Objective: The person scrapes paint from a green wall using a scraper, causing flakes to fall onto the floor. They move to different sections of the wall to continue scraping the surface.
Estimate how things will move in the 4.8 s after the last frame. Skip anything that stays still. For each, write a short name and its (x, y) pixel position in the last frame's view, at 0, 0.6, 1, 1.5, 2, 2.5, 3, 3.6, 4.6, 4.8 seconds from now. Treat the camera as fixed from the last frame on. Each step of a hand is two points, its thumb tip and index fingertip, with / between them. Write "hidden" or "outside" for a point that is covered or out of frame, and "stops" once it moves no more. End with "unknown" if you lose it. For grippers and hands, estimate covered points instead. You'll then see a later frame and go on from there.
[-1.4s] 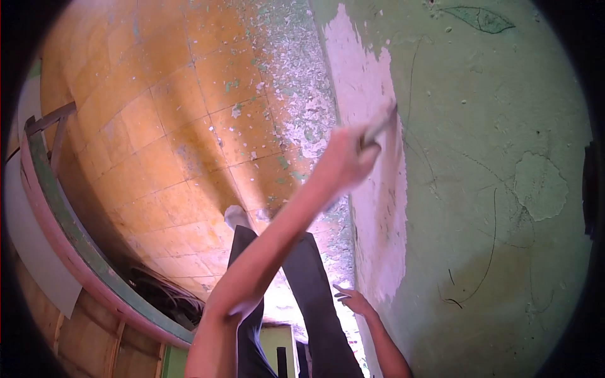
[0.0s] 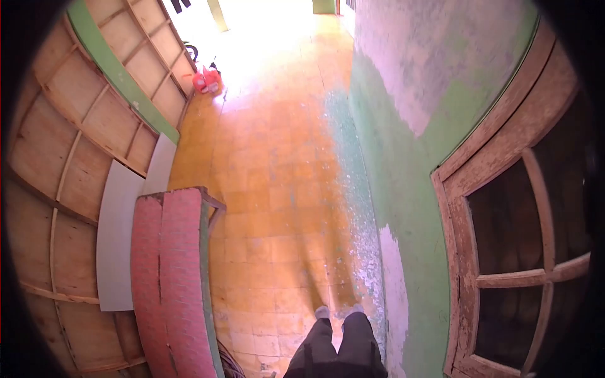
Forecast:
metal scraper with dark handle: hidden (235, 298) (243, 237) (261, 152) (279, 90) (378, 103) (341, 156) (364, 208) (386, 213) (387, 219)
small gray-handled tool: hidden (379, 322) (349, 212) hidden hidden hidden (366, 122) (374, 158) (382, 165) (383, 165)
left hand: (280, 372)/(274, 372) (241, 290)/(239, 297) (228, 265)/(225, 271) (209, 169)/(207, 173) (286, 89)/(286, 91) (375, 107)/(381, 113) (366, 124)/(370, 133) (374, 158)/(373, 164) (382, 167)/(381, 171) (382, 168)/(382, 172)
right hand: (379, 360)/(378, 358) (374, 314)/(373, 318) (346, 217)/(346, 208) (324, 244)/(324, 247) (306, 209)/(310, 213) (359, 96)/(381, 108) (340, 149)/(348, 162) (361, 202)/(363, 210) (383, 208)/(385, 214) (384, 213)/(386, 220)

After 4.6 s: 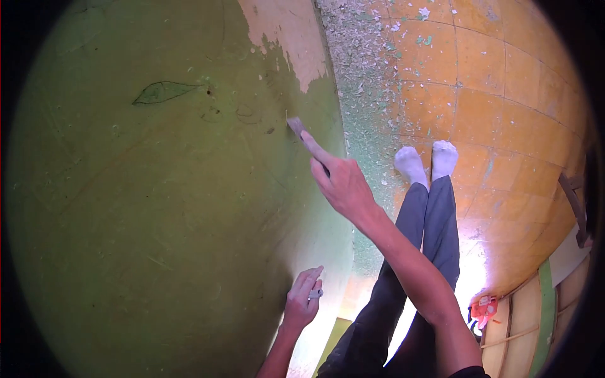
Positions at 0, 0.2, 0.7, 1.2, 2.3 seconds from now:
metal scraper with dark handle: (308, 142) (305, 123) (315, 149) (300, 111) (290, 53)
right hand: (319, 164)/(311, 136) (317, 144)/(307, 116) (329, 166)/(319, 138) (314, 141)/(305, 115) (303, 73)/(293, 59)

